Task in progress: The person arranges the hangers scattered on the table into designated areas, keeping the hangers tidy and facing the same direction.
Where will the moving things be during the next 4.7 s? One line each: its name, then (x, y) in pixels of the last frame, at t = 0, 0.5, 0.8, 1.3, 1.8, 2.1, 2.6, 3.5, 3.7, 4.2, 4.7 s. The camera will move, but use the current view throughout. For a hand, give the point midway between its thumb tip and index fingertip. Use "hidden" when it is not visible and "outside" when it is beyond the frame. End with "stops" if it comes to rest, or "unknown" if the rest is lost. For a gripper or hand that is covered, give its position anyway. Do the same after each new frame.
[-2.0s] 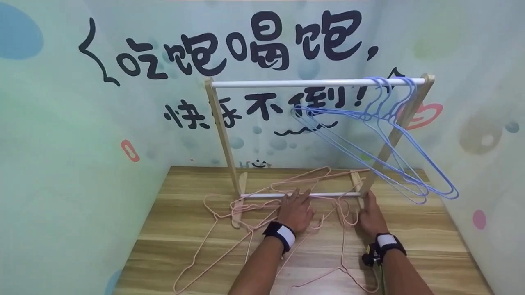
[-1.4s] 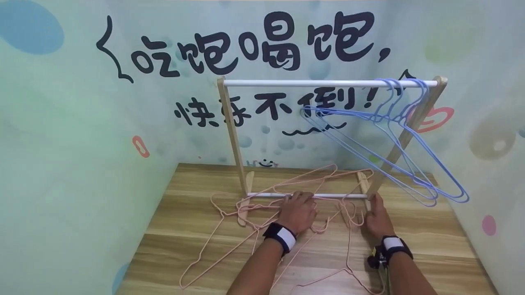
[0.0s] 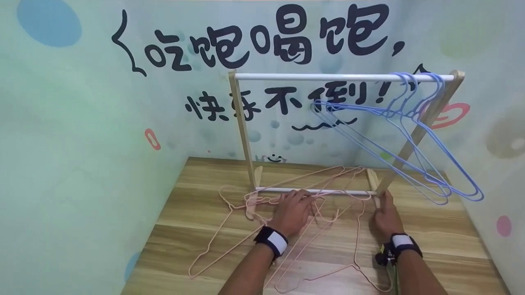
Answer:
pink wire hanger: (312, 188) (299, 189) (291, 185) (287, 179) (273, 170) (268, 159) (255, 135) (244, 124) (244, 126) (249, 130) (254, 130)
left hand: (312, 194) (293, 192) (282, 185) (261, 179) (243, 168) (236, 159) (218, 133) (212, 123) (215, 124) (220, 128) (223, 131)

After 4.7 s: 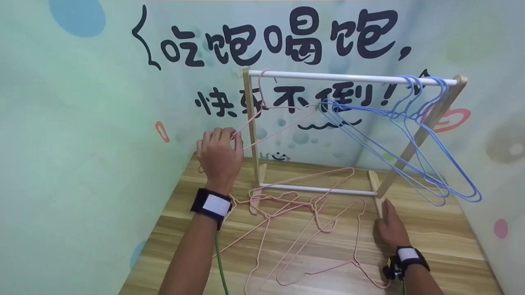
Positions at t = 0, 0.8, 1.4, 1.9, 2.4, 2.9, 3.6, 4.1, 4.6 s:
pink wire hanger: (333, 248) (333, 248) (333, 248) (335, 249) (334, 250) (332, 247) (326, 237) (322, 235) (309, 217)
left hand: (234, 126) (273, 165) (323, 250) (317, 268) (313, 265) (308, 260) (307, 245) (301, 238) (288, 221)

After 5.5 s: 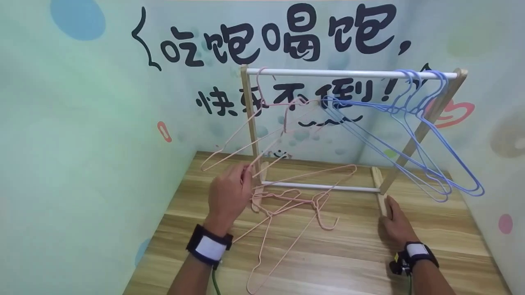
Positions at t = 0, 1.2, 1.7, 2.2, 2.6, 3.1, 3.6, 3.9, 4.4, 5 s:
pink wire hanger: (276, 152) (266, 120) (257, 121) (262, 123) (266, 127) stops
left hand: (248, 162) (238, 128) (231, 129) (237, 131) (239, 134) (240, 139) (240, 139) (238, 139) (244, 137) (273, 164)

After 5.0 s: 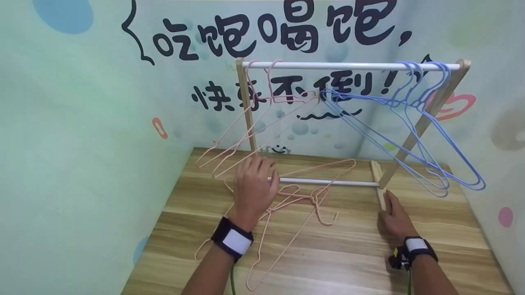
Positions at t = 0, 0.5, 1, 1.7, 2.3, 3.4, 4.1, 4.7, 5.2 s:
pink wire hanger: (308, 180) (308, 180) (308, 181) (306, 188) (307, 191) (319, 189) (308, 179) (291, 177) (285, 163)
left hand: (273, 160) (271, 180) (280, 187) (284, 194) (291, 196) (296, 178) (287, 173) (272, 172) (266, 161)

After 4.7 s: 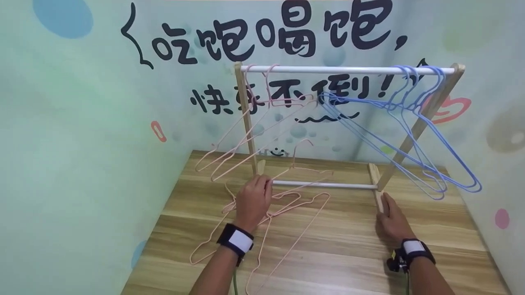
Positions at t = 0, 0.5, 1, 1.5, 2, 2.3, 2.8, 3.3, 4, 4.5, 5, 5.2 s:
pink wire hanger: (290, 179) (284, 166) (283, 154) (279, 124) (270, 116) (269, 116) (275, 126) (266, 126) (274, 127) stops
left hand: (270, 175) (264, 164) (262, 150) (256, 124) (251, 109) (251, 108) (255, 113) (246, 115) (259, 124) (262, 127) (261, 126) (258, 124)

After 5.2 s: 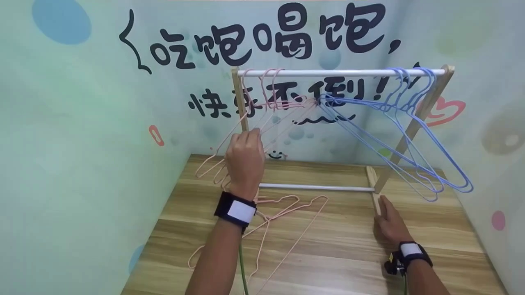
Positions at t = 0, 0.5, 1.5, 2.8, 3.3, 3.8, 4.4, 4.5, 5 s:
pink wire hanger: (281, 237) (281, 237) (281, 237) (281, 236) (288, 231) (293, 227) (290, 220) (290, 220) (290, 215)
left hand: (257, 126) (255, 128) (273, 187) (262, 230) (274, 229) (283, 228) (278, 218) (277, 217) (278, 211)

